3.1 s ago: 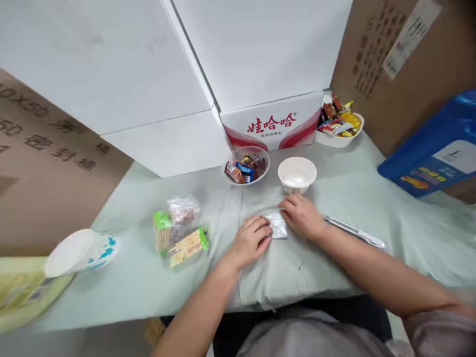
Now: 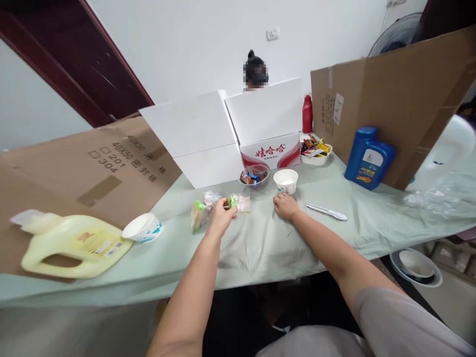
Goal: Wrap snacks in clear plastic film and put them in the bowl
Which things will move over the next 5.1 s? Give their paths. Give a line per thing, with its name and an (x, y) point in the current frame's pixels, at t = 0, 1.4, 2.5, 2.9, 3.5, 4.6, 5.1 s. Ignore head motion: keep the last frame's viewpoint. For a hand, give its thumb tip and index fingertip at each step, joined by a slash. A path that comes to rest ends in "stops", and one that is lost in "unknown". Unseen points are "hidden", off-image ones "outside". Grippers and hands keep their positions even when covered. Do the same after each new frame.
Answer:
green-ended cracker packet: (238, 203) (275, 219) (269, 208) (272, 210) (272, 210) (275, 220) (274, 225)
clear plastic film sheet: (238, 203) (273, 219) (272, 210) (273, 210) (276, 234) (278, 235) (280, 235)
left hand: (236, 209)/(234, 202) (251, 216)/(252, 219) (253, 213)/(255, 214) (252, 213)/(254, 214) (257, 233)/(259, 234) (272, 238)/(269, 218) (273, 243)/(267, 219)
right hand: (275, 204)/(275, 203) (311, 207)/(310, 207) (298, 201)/(295, 201) (293, 204)/(290, 192) (300, 238)/(298, 245) (287, 231)/(277, 217) (286, 238)/(272, 221)

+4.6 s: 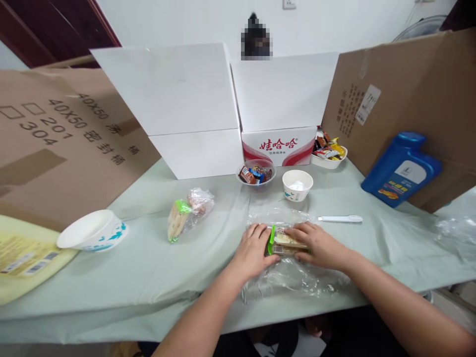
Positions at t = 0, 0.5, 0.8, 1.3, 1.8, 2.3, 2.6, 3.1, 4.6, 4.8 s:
green-ended cracker packet: (288, 241) (285, 245) (290, 229) (258, 164) stops
clear plastic film sheet: (286, 256) (288, 255) (298, 260) (297, 255) (288, 257) (286, 254) (283, 246) (281, 229) (280, 253) (281, 251)
left hand: (277, 258)/(275, 231) (278, 265)/(271, 232) (281, 270)/(272, 232) (284, 270)/(271, 233) (277, 261)/(262, 229) (268, 253)/(268, 232) (263, 248)/(260, 240) (251, 246)/(251, 249) (252, 246)/(252, 241) (245, 233)/(246, 235)
right hand: (299, 253)/(286, 232) (296, 262)/(278, 236) (293, 236)/(286, 230) (256, 159)/(258, 158) (271, 234)/(265, 221) (290, 241)/(290, 214) (305, 242)/(301, 223) (324, 256)/(317, 259) (312, 229)/(310, 230) (312, 226)/(310, 227)

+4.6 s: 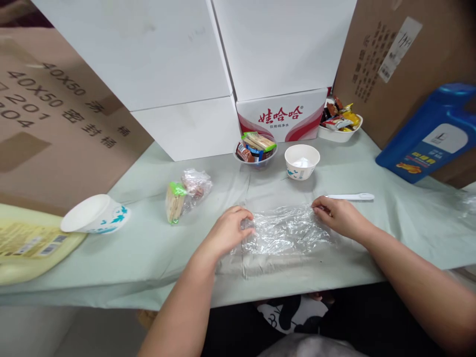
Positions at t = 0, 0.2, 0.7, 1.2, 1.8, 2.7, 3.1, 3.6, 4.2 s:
clear plastic film sheet: (281, 233) (282, 231) (283, 230) (280, 235) (291, 235) (286, 234) (284, 222) (278, 221) (289, 226)
left hand: (252, 227)/(252, 221) (244, 214)/(245, 216) (248, 215)/(249, 216) (244, 216)/(243, 220) (274, 255)/(278, 224) (247, 260)/(248, 259) (243, 218)/(244, 220) (250, 215)/(254, 211) (273, 229)/(273, 216)
right hand: (317, 209)/(314, 210) (317, 206)/(315, 207) (317, 206)/(313, 205) (314, 212)/(313, 212) (320, 207)/(319, 205) (336, 250)/(331, 252) (326, 214)/(323, 219) (307, 225)/(301, 222) (325, 216)/(317, 218)

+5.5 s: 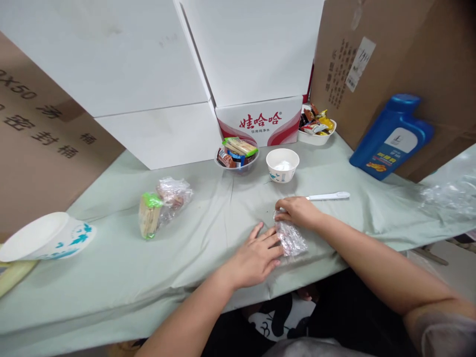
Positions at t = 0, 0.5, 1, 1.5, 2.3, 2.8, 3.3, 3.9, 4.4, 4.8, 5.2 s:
clear plastic film sheet: (290, 237) (288, 231) (287, 235) (280, 227) (282, 220) (280, 220) (280, 221) hidden hidden hidden hidden
pinkish-brown snack packet: (175, 195) (175, 195) (175, 195) (175, 195) (175, 195) (175, 195) (175, 195) (175, 195) (170, 193) (192, 191) (242, 195)
clear plastic film sheet: (175, 193) (175, 193) (175, 193) (175, 193) (175, 193) (175, 193) (175, 193) (175, 193) (170, 191) (192, 191) (242, 192)
green-ended cracker packet in film: (150, 215) (150, 215) (150, 215) (150, 215) (150, 215) (150, 215) (150, 215) (150, 215) (150, 215) (162, 215) (171, 218)
left hand: (278, 261)/(285, 256) (277, 261)/(288, 256) (285, 267)/(285, 251) (274, 242)/(274, 242) (273, 239)/(284, 229) (274, 238)/(284, 226) (275, 239)/(284, 231) (279, 244)/(280, 236) (281, 239)/(284, 230) (281, 240)/(286, 226) (240, 220)/(247, 218)
right hand: (276, 216)/(277, 210) (289, 241)/(278, 226) (288, 247)/(277, 217) (285, 244)/(287, 249) (287, 215)/(287, 216) (287, 222)/(280, 221) (290, 223)/(281, 225) unknown

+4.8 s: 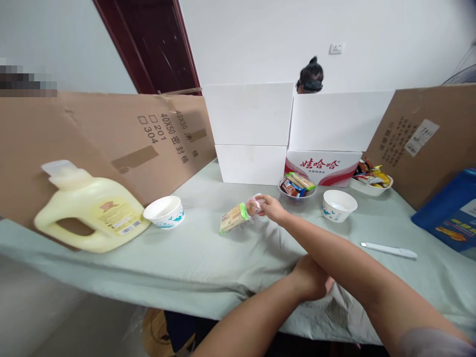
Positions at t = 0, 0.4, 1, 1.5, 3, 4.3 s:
pinkish-brown snack packet: (256, 206) (302, 220) (322, 248) (326, 255) (328, 253) (324, 226)
clear plastic film sheet: (256, 206) (303, 218) (323, 248) (327, 255) (325, 247) (336, 279)
left hand: (335, 277)/(340, 264) (298, 242)/(304, 242) (322, 257)/(327, 249) (324, 258)/(325, 239) (313, 251)/(312, 234) (317, 289)/(305, 241)
right hand: (260, 206)/(253, 200) (321, 229)/(306, 224) (355, 253)/(343, 255) (347, 252)/(334, 241) (345, 252)/(339, 243) (336, 232)/(338, 225)

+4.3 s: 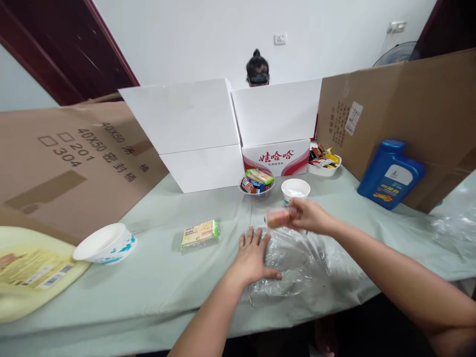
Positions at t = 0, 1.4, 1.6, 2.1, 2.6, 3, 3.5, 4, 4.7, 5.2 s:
pinkish-brown snack packet: (280, 218) (256, 178) stops
clear plastic film sheet: (299, 264) (283, 269) (282, 267) (285, 265) (283, 252) (290, 253) (290, 253) (289, 254) (282, 249) (280, 245)
white utility knife: (339, 227) (339, 227) (344, 227) (356, 223) stops
left hand: (280, 280)/(269, 235) (273, 271)/(271, 238) (264, 270)/(260, 233) (263, 248)/(259, 235) (252, 276)/(256, 279) (256, 259)/(253, 257) (256, 244)/(257, 241) (253, 236)/(252, 243) (238, 228)/(233, 223) (263, 250)/(263, 234)
right hand: (289, 221)/(290, 215) (288, 237)/(288, 221) (305, 224)/(305, 215) (319, 232)/(313, 224) (327, 269)/(317, 261) (330, 258)/(332, 266) (324, 234)/(325, 239) (319, 230)/(319, 233) (309, 229)/(306, 229) (298, 259)/(291, 232)

